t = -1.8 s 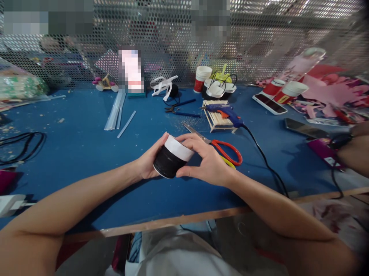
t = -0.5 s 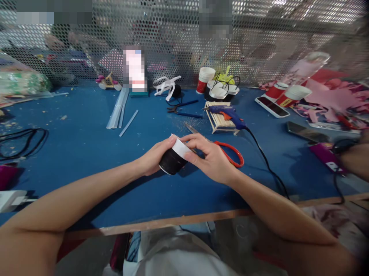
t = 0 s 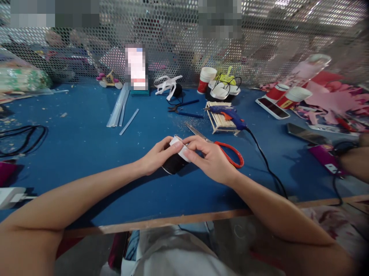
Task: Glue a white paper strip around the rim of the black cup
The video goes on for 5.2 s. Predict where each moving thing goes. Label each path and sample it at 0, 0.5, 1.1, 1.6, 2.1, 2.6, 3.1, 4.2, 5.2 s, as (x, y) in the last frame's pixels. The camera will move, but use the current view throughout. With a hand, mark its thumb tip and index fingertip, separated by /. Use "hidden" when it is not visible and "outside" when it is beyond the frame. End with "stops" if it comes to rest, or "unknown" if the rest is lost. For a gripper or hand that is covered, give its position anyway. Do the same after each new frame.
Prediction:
black cup with white paper strip: (176, 156) (177, 153) (177, 156) (175, 154) (173, 154) (172, 155) (171, 156) (174, 142) (178, 140)
left hand: (181, 143)/(182, 147) (180, 137)/(185, 145) (181, 137)/(185, 147) (173, 132)/(189, 151) (171, 132)/(189, 153) (171, 132)/(189, 153) (168, 130)/(185, 153) (182, 153)/(181, 128) (182, 152)/(179, 151)
right hand: (186, 152)/(187, 158) (194, 143)/(185, 152) (185, 147)/(189, 154) (192, 146)/(191, 155) (189, 149)/(191, 156) (191, 154)/(187, 155) (183, 172)/(185, 161) (186, 153)/(187, 154) (185, 149)/(186, 151)

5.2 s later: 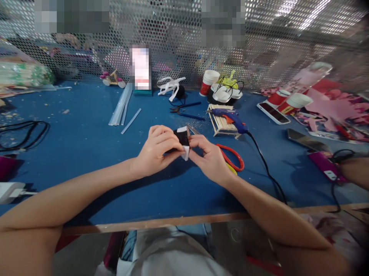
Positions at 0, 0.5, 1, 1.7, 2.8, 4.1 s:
black cup with white paper strip: (180, 141) (176, 144) (175, 145) (175, 146) (172, 145) (176, 149)
blue hot glue gun: (231, 118) (231, 118) (231, 118) (236, 105) (221, 148) (222, 147)
left hand: (184, 153)/(181, 152) (185, 157)/(183, 131) (181, 156)/(180, 132) (182, 158)/(180, 136) (179, 156)/(178, 137) (179, 161)/(180, 139)
right hand: (187, 150)/(187, 152) (187, 152)/(186, 154) (246, 104)/(241, 115) (237, 118)/(245, 110) (214, 153)/(215, 157) (211, 156)/(213, 153)

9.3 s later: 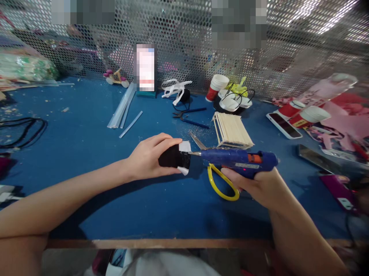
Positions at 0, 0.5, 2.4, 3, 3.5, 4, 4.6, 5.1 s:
black cup with white paper strip: (175, 157) (176, 159) (171, 147) (174, 138) (181, 146) (188, 155) (183, 163) (181, 168)
blue hot glue gun: (240, 160) (239, 161) (237, 162) (244, 118) (237, 126) (242, 136) stops
left hand: (179, 172)/(183, 142) (179, 172)/(182, 144) (179, 160)/(175, 137) (183, 152)/(179, 127) (190, 159)/(186, 138) (193, 182)/(192, 133) (192, 159)/(182, 159) (193, 159)/(179, 156)
right hand: (223, 171)/(239, 185) (221, 172)/(235, 184) (221, 171)/(220, 167) (237, 127)/(244, 134) (233, 134)/(229, 130) (200, 160)/(201, 162) (196, 174)/(200, 178) (195, 181)/(199, 186)

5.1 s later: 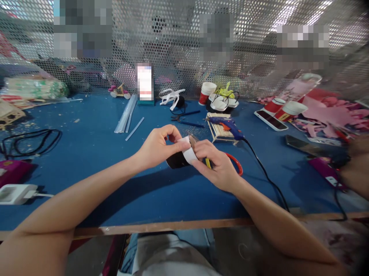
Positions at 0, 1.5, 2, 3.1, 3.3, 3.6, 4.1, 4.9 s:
black cup with white paper strip: (181, 153) (182, 149) (184, 146) (187, 154) stops
left hand: (190, 144)/(179, 144) (193, 155)/(190, 141) (194, 156)/(189, 138) (190, 155)/(188, 155) (189, 156)/(188, 155) (189, 155)/(187, 156) (189, 156)/(187, 156) (188, 153)/(185, 153)
right hand: (194, 163)/(197, 164) (196, 156)/(192, 154) (197, 150)/(194, 150) (195, 147)/(199, 152) (195, 148)/(199, 153) (196, 148)/(198, 152) (196, 148)/(198, 152) (190, 157)/(193, 151)

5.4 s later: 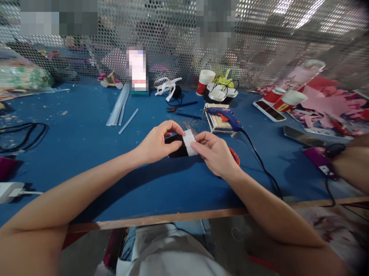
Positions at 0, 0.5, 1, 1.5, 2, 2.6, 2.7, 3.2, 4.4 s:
black cup with white paper strip: (182, 145) (181, 140) (181, 145) (181, 144) (181, 145) (180, 144) (180, 144) (181, 146) (184, 154)
left hand: (181, 143)/(182, 136) (184, 142)/(182, 142) (184, 146)/(182, 147) (183, 147)/(182, 148) (183, 147)/(182, 148) (182, 142)/(179, 135) (183, 141)/(181, 133) (187, 141)/(188, 133) (190, 164)/(193, 146)
right hand: (191, 143)/(194, 143) (188, 145)/(193, 144) (192, 139)/(195, 145) (192, 140)/(195, 146) (191, 141)/(195, 146) (188, 144)/(191, 143) (189, 144)/(192, 143) (196, 137)/(191, 144) (189, 148)/(187, 151)

